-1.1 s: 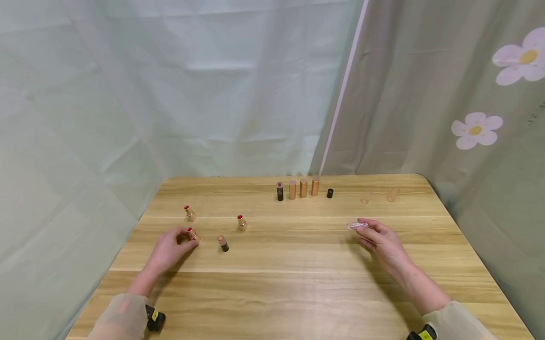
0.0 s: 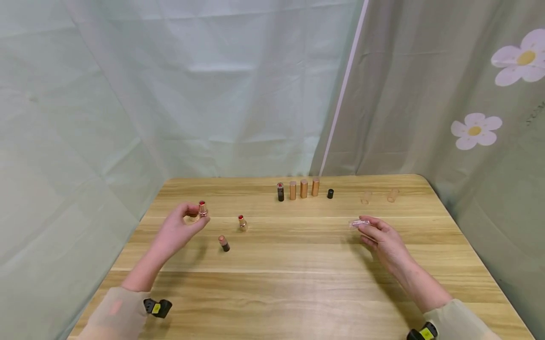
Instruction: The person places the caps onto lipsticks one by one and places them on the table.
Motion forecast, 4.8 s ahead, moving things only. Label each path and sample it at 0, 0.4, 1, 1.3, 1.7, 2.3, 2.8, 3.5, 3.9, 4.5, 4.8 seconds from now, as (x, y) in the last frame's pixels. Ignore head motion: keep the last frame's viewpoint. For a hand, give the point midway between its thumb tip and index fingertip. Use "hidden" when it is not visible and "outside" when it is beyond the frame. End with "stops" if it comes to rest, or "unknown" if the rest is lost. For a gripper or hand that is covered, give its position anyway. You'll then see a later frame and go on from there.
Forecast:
gold lipstick with red tip: (203, 210) (239, 207) (275, 222) (287, 225) (297, 226) (306, 230) (310, 230) stops
clear lipstick cap: (359, 223) (361, 222) (358, 223) (353, 222) (344, 224) (331, 228) (325, 230) (323, 232) (321, 232) (319, 233) (316, 232)
left hand: (195, 216) (228, 214) (264, 227) (275, 228) (285, 228) (293, 232) (298, 234) (299, 234) (301, 234) (301, 240) (303, 239)
right hand: (352, 222) (352, 221) (349, 222) (342, 222) (334, 224) (323, 228) (317, 231) (315, 233) (313, 232) (309, 232) (307, 229)

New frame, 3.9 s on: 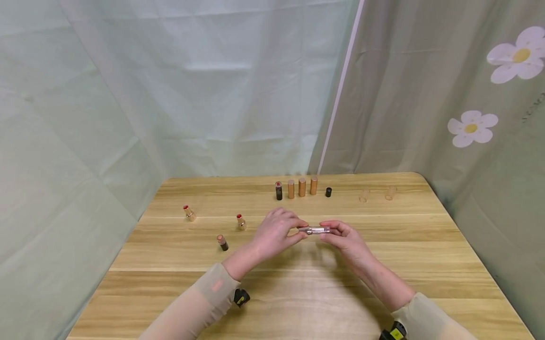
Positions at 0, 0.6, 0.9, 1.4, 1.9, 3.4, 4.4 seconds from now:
gold lipstick with red tip: (312, 230) (311, 233) (310, 233) (290, 218) (266, 196) stops
clear lipstick cap: (319, 230) (317, 231) (314, 230) (294, 214) (268, 193) stops
left hand: (299, 232) (299, 238) (301, 237) (281, 224) (259, 199) (256, 198) (267, 184)
right hand: (311, 231) (307, 230) (305, 227) (317, 223) (345, 216) (362, 227) (389, 206)

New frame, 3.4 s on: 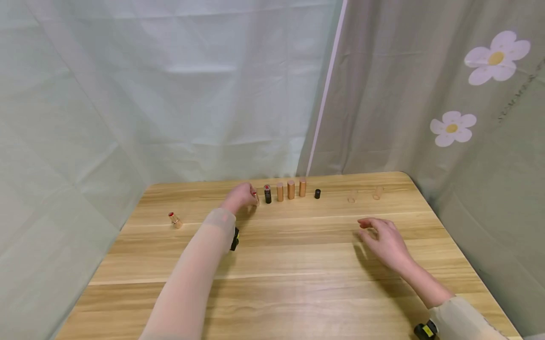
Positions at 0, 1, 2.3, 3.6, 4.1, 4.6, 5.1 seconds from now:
clear lipstick cap: (378, 193) (378, 193) (379, 193) (372, 199) (350, 214) (339, 224) (336, 225)
left hand: (245, 202) (256, 187) (299, 264) (287, 259) (281, 252) (260, 235) (200, 210)
right hand: (351, 227) (376, 205) (372, 193) (364, 198) (343, 209) (331, 223) (328, 225)

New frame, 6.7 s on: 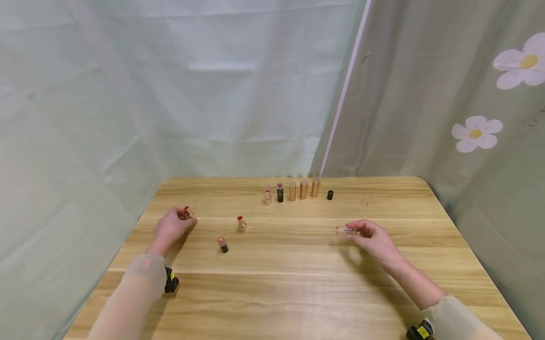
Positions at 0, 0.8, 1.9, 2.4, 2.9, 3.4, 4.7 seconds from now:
gold lipstick with red tip: (189, 213) (182, 209) (203, 197) (237, 207) (268, 224) (285, 230) (301, 231)
clear lipstick cap: (346, 230) (348, 230) (348, 228) (349, 229) (348, 228) (341, 228) (321, 232)
left hand: (180, 218) (175, 214) (194, 202) (227, 214) (253, 227) (270, 232) (287, 234)
right hand: (339, 233) (340, 231) (339, 229) (341, 229) (340, 230) (333, 229) (311, 233)

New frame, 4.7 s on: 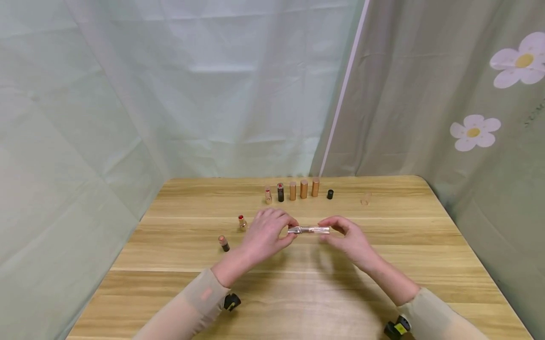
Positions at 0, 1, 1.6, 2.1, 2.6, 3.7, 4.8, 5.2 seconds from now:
gold lipstick with red tip: (301, 230) (306, 231) (305, 236) (302, 238) (268, 219) (246, 193) (255, 201) (258, 199)
clear lipstick cap: (320, 230) (315, 232) (313, 235) (307, 235) (269, 214) (246, 189) (255, 197) (257, 196)
left hand: (287, 232) (293, 235) (294, 237) (290, 244) (260, 222) (237, 194) (243, 202) (247, 200)
right hand: (311, 231) (306, 233) (304, 235) (302, 232) (322, 226) (341, 225) (347, 228) (347, 229)

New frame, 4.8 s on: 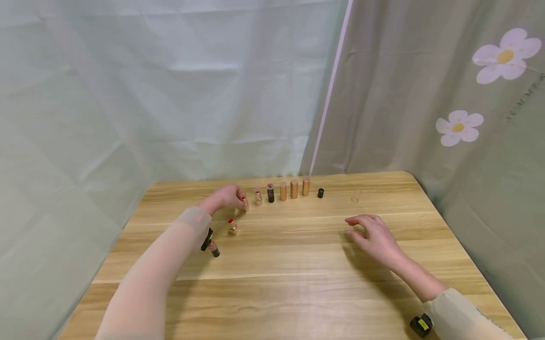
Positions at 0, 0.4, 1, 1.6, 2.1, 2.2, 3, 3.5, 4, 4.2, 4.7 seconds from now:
left hand: (232, 205) (237, 202) (232, 199) (208, 176) (211, 175) (215, 177) (258, 217) (283, 248) (295, 266) (295, 268) (292, 269)
right hand: (339, 227) (339, 228) (341, 227) (344, 224) (345, 221) (346, 220) (358, 206) (359, 199) (356, 194) (353, 193) (349, 194)

